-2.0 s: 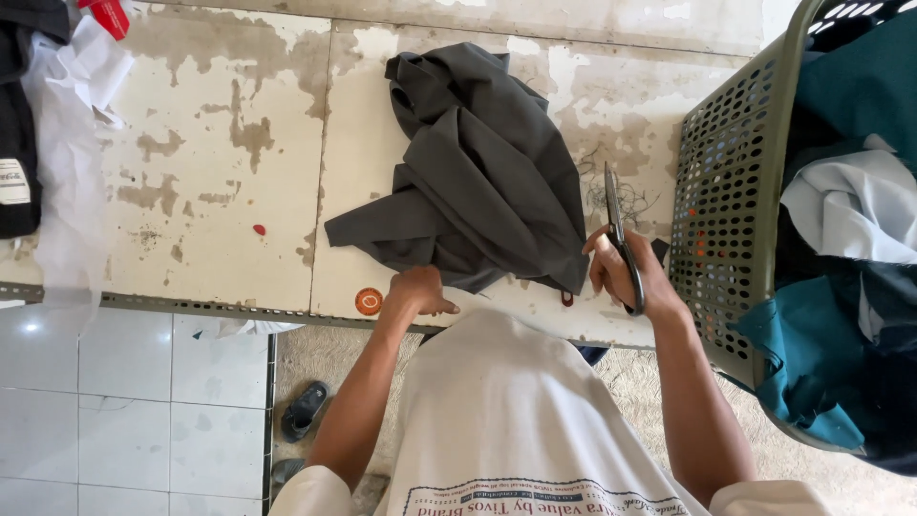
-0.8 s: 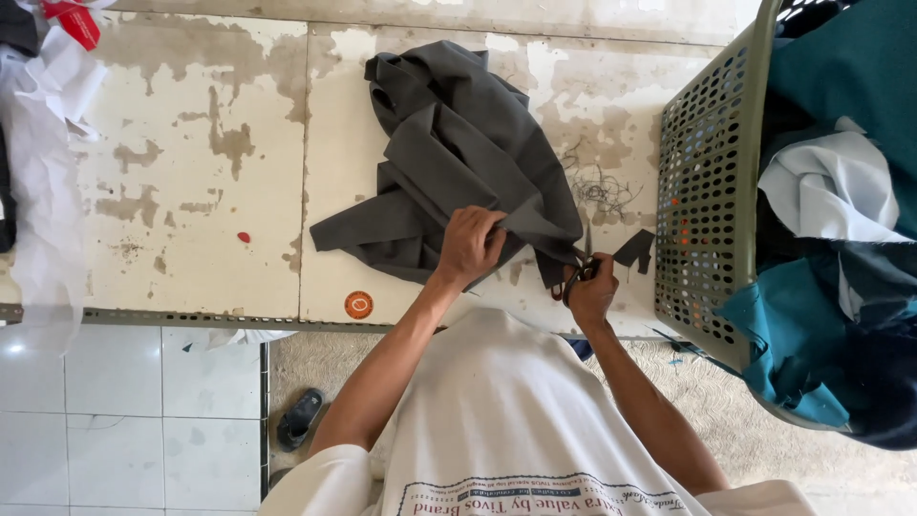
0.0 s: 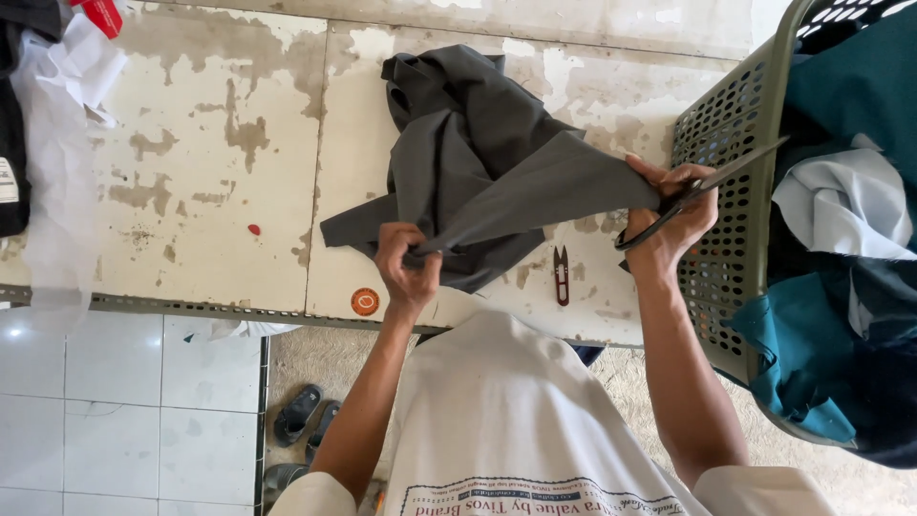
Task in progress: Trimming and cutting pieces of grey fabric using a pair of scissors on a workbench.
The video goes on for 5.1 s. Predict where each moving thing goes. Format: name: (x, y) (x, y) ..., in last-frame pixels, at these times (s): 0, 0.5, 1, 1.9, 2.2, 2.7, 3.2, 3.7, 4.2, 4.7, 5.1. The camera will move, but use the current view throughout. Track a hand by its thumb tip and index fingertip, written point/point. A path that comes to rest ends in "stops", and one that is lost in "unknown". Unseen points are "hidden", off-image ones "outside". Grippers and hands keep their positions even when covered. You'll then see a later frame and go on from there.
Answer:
grey fabric: (480, 175) (497, 186) (502, 192) (485, 176) (482, 176) (480, 179) (485, 175) (479, 172) (477, 165) stops
large black-handled scissors: (693, 192) (654, 139) (617, 129) (617, 137) (590, 190) (608, 183) (654, 141) (601, 226) (548, 246) stops
left hand: (433, 245)/(425, 251) (547, 338)/(532, 337) (507, 259)/(493, 115) (526, 200)/(514, 231) (484, 141)/(495, 159) (524, 270)/(512, 172) (530, 232)/(545, 185) (525, 167)/(512, 158) (554, 165)/(541, 151) (550, 168)/(538, 155) (550, 167)/(540, 159)
right hand: (638, 169)/(670, 183) (583, 151)/(619, 137) (559, 163)/(575, 137) (559, 148)/(580, 145) (523, 216)/(556, 203) (534, 198)/(573, 192) (552, 163)/(613, 150) (577, 216)/(552, 226) (522, 249)/(523, 243) (522, 244)/(531, 244) (527, 239)/(534, 243)

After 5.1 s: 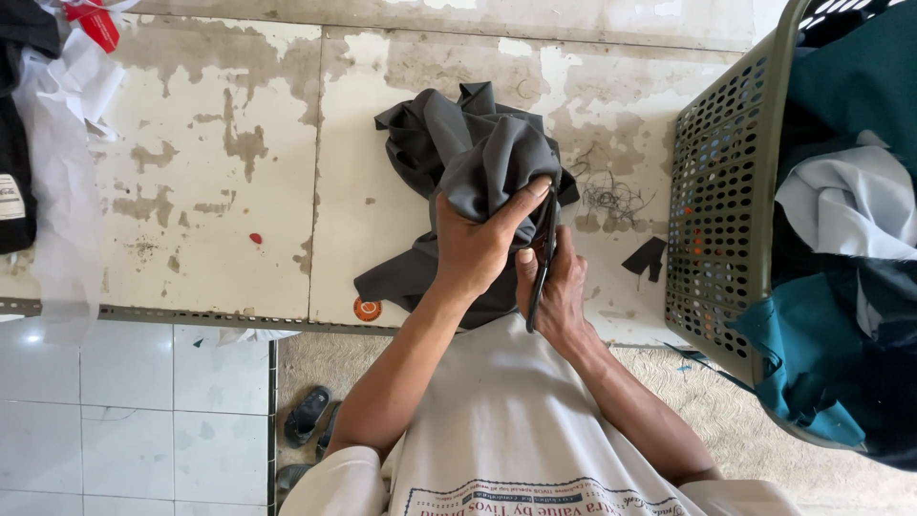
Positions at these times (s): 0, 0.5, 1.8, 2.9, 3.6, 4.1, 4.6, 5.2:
left hand: (543, 179)/(533, 170) (551, 180)/(538, 176) (562, 190)/(550, 175) stops
right hand: (525, 247)/(533, 250) (532, 245)/(534, 251) (531, 260)/(528, 256) (543, 250)/(527, 259) (545, 254)/(527, 256) (549, 247)/(526, 257) (546, 259)/(529, 266) (546, 246)/(523, 260)

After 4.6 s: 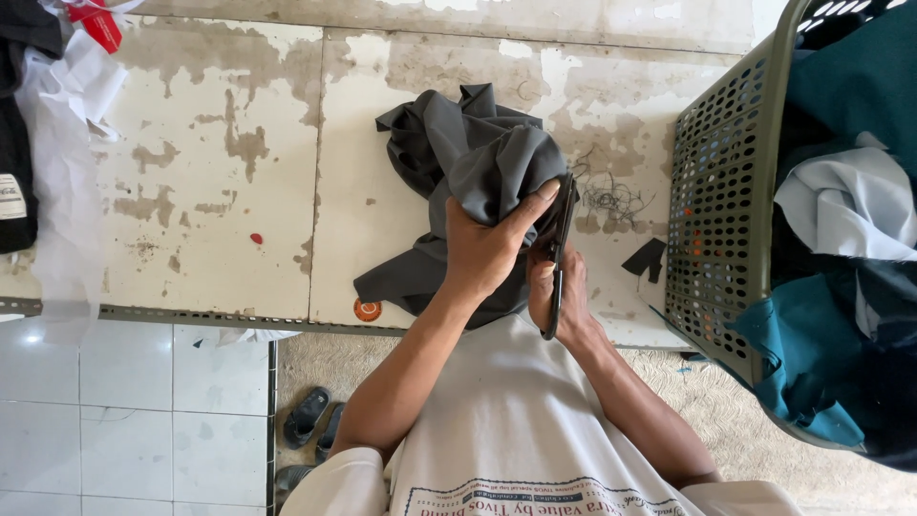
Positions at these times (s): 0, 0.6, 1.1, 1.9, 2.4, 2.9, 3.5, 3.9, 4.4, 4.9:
large black-handled scissors: (560, 252) (557, 254) (557, 250) (563, 254) (560, 253) (559, 249) (568, 258) (614, 237) (620, 251) (606, 262)
left hand: (559, 190)/(544, 166) (558, 196)/(541, 180) (560, 189)/(542, 175) (558, 204)/(544, 182) (554, 204)/(543, 189) (557, 201)/(542, 183) (556, 196)/(544, 185) (560, 206)/(544, 200) (541, 213)/(506, 231) (534, 203)/(489, 236)
right hand: (545, 259)/(529, 266) (546, 246)/(523, 260) (546, 243)/(523, 259) (552, 254)/(531, 272) (550, 245)/(526, 261) (547, 245)/(524, 260) (555, 266)/(529, 265) (591, 226)/(572, 216) (564, 242)/(564, 241) (585, 259)/(560, 239)

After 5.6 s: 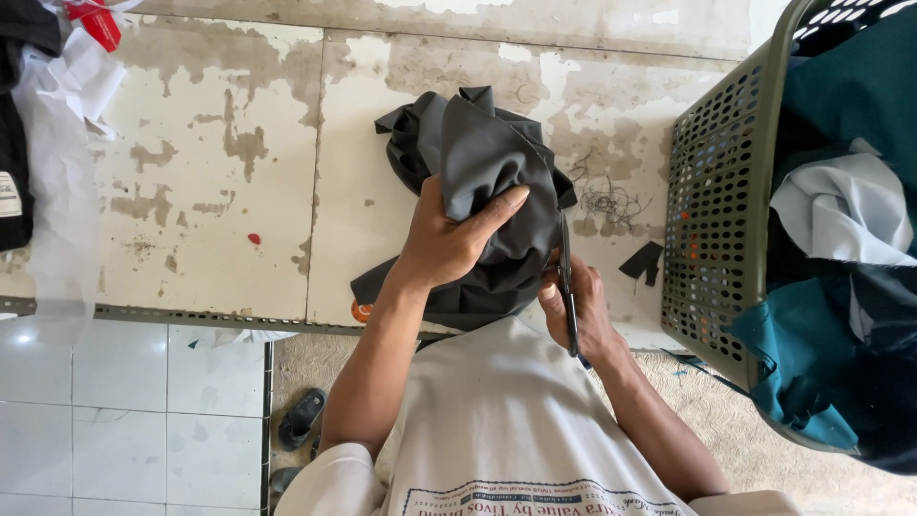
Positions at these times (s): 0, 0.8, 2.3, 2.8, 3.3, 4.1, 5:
left hand: (531, 193)/(510, 218) (534, 196)/(532, 191) (548, 201)/(539, 204) (544, 198)/(528, 212) (543, 194)/(523, 209) (548, 196)/(526, 213) (543, 196)/(516, 222)
right hand: (546, 285)/(541, 283) (555, 267)/(541, 281) (553, 274)/(549, 290) (547, 266)/(545, 284) (552, 260)/(545, 281) stops

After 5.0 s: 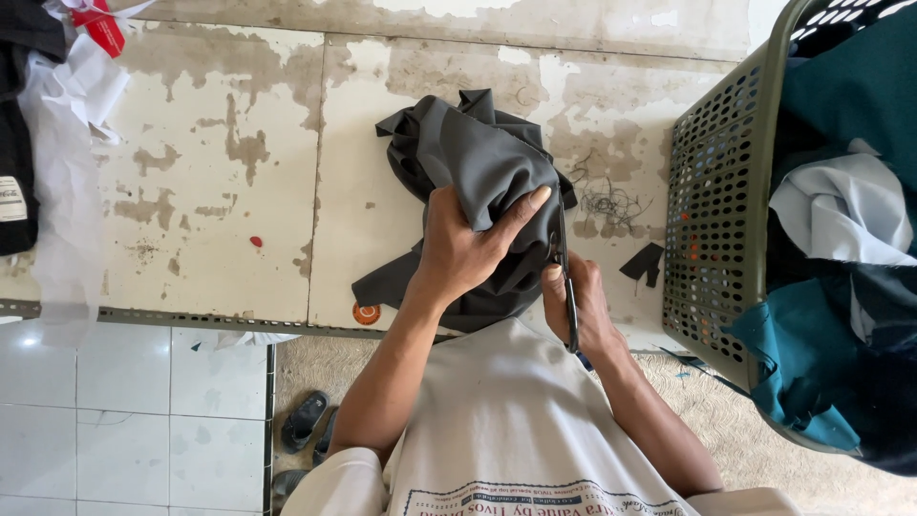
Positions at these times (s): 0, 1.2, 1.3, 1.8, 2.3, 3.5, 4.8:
left hand: (540, 197)/(513, 222) (544, 207)/(513, 234) (545, 206)/(512, 233) (547, 204)/(512, 234) (550, 211)/(515, 240) (553, 213)/(516, 239) (529, 201)/(494, 232)
right hand: (552, 260)/(548, 291) (558, 261)/(548, 287) (558, 260)/(547, 287) (556, 257)/(548, 289) (560, 268)/(552, 303) (565, 259)/(548, 295) (554, 289)/(553, 302)

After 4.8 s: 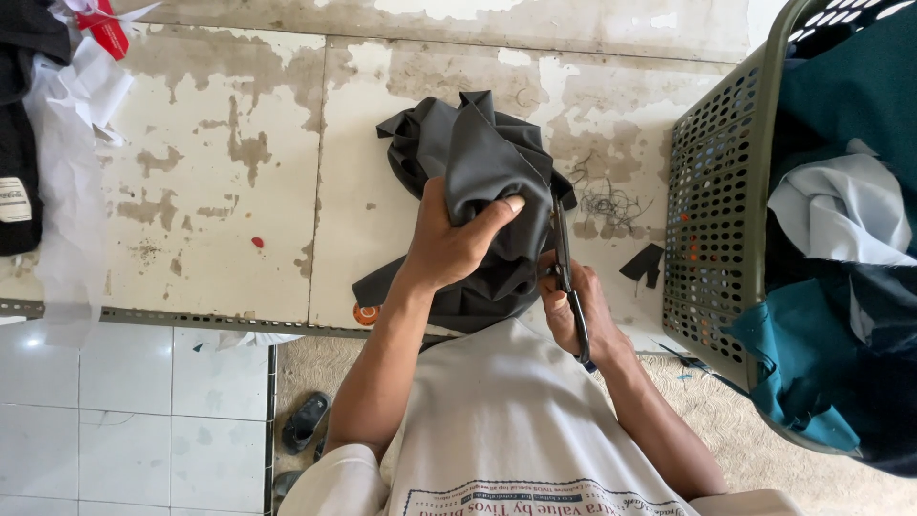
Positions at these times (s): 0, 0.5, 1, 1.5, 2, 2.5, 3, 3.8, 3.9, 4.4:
left hand: (527, 201)/(492, 232) (540, 194)/(509, 211) (507, 184)/(476, 211) (523, 191)/(484, 226) (531, 189)/(496, 223) (532, 186)/(494, 222) (531, 184)/(498, 219) (535, 192)/(494, 226) stops
right hand: (552, 289)/(552, 303) (553, 290)/(539, 299) (556, 285)/(540, 289) (546, 286)/(535, 303) (548, 283)/(539, 303) (550, 274)/(539, 300) (547, 270)/(540, 299) (546, 279)/(546, 296) (545, 276)/(546, 296) (547, 267)/(545, 294)

